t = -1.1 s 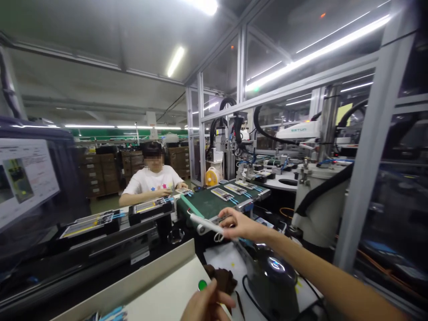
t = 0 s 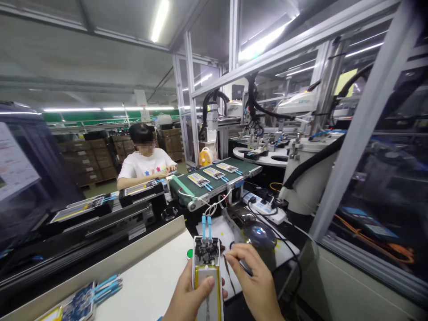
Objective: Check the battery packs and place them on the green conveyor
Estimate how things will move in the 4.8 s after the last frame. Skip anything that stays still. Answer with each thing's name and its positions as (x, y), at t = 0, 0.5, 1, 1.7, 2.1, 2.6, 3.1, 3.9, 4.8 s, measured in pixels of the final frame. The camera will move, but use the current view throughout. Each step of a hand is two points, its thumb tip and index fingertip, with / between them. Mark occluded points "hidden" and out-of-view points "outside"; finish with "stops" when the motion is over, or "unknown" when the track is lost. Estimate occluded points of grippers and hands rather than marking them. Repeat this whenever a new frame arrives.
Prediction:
battery pack with black board and blue cables: (208, 278) (211, 284) (212, 288) (209, 291) (208, 289) (209, 286) (209, 283) (211, 294) (211, 297)
small piece of yellow tape: hidden hidden hidden hidden hidden (287, 248) (276, 243) (213, 278) (211, 280)
left hand: (214, 274)/(209, 258) (217, 286)/(213, 267) (218, 277)/(216, 272) (218, 284)/(213, 266) (217, 287)/(210, 265) unknown
right hand: (231, 257)/(229, 260) (221, 268)/(218, 269) (222, 277)/(219, 279) (218, 278)/(217, 283) (213, 275)/(222, 268) (284, 248)/(282, 248) (280, 241)/(279, 242) (221, 280)/(221, 282) (217, 281)/(216, 284)

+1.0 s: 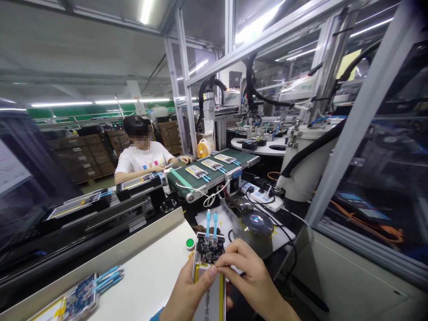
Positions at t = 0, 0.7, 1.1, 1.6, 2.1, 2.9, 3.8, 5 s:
small piece of yellow tape: hidden hidden hidden (285, 233) (274, 229) (211, 264) (209, 266) (206, 266)
right hand: (220, 264)/(217, 266) (216, 265)/(215, 269) (211, 263)/(221, 256) (281, 234)/(279, 234) (278, 228)/(276, 229) (219, 267)/(219, 269) (216, 268)/(214, 271) (227, 255)/(227, 233)

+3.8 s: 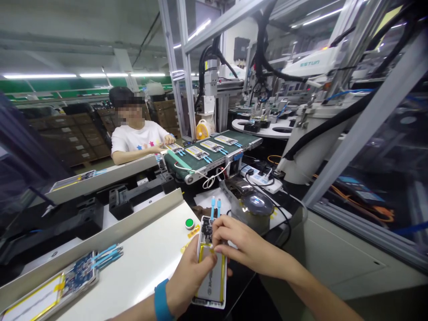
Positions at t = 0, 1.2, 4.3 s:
battery pack with black board and blue cables: (211, 261) (209, 260) (141, 186)
small piece of yellow tape: (211, 247) (208, 246) (145, 182)
left hand: (219, 249)/(217, 239) (211, 243)/(213, 236) (174, 229)/(197, 212)
right hand: (218, 248)/(217, 250) (230, 235)/(230, 215) unknown

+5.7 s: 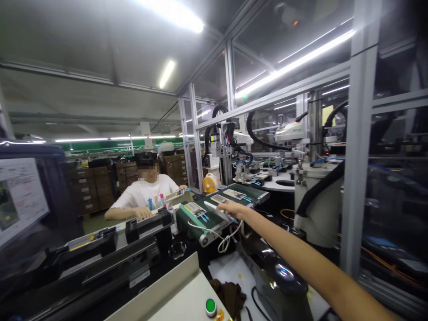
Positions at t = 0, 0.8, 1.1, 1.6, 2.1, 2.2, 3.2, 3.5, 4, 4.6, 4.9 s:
battery pack with black board and blue cables: (215, 206) outside outside outside outside outside outside outside stops
small piece of yellow tape: hidden hidden hidden hidden hidden hidden hidden hidden (310, 289) (297, 280) outside
left hand: (244, 295)/(250, 309) outside/(237, 313) outside/(233, 310) outside/(235, 316) outside outside outside/(234, 317) outside/(228, 311) unknown
right hand: (216, 210)/(217, 209) (254, 306)/(247, 295) (246, 306)/(243, 307) (248, 313)/(243, 310) outside outside outside outside/(243, 307) (309, 295)/(305, 293) (299, 286)/(301, 289) outside

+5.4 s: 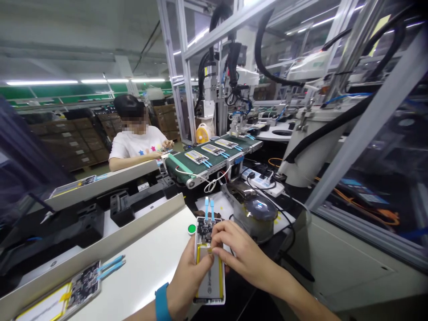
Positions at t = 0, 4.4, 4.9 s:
battery pack with black board and blue cables: (210, 260) (150, 188) (143, 192)
small piece of yellow tape: (210, 250) hidden (148, 188)
left hand: (217, 247)/(213, 235) (133, 218)/(144, 188) (194, 247)/(206, 226)

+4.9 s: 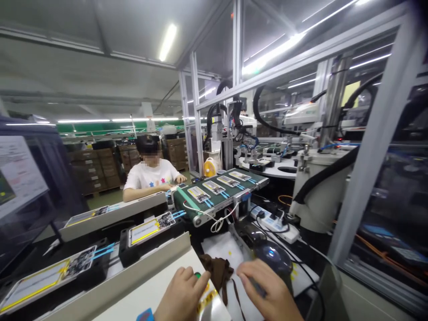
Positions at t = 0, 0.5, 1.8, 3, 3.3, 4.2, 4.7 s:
battery pack with black board and blue cables: (214, 187) (204, 190) outside outside outside outside outside
left hand: (198, 301)/(211, 275) (228, 259)/(234, 272) (221, 307)/(221, 292) (227, 319)/(219, 292) outside/(219, 295) (224, 317)/(216, 294) outside/(220, 299)
right hand: (244, 276)/(238, 276) (208, 194)/(210, 189) (244, 279)/(231, 256) (227, 310)/(221, 310) (230, 313)/(223, 297) (236, 294)/(232, 285) (229, 312)/(225, 312)

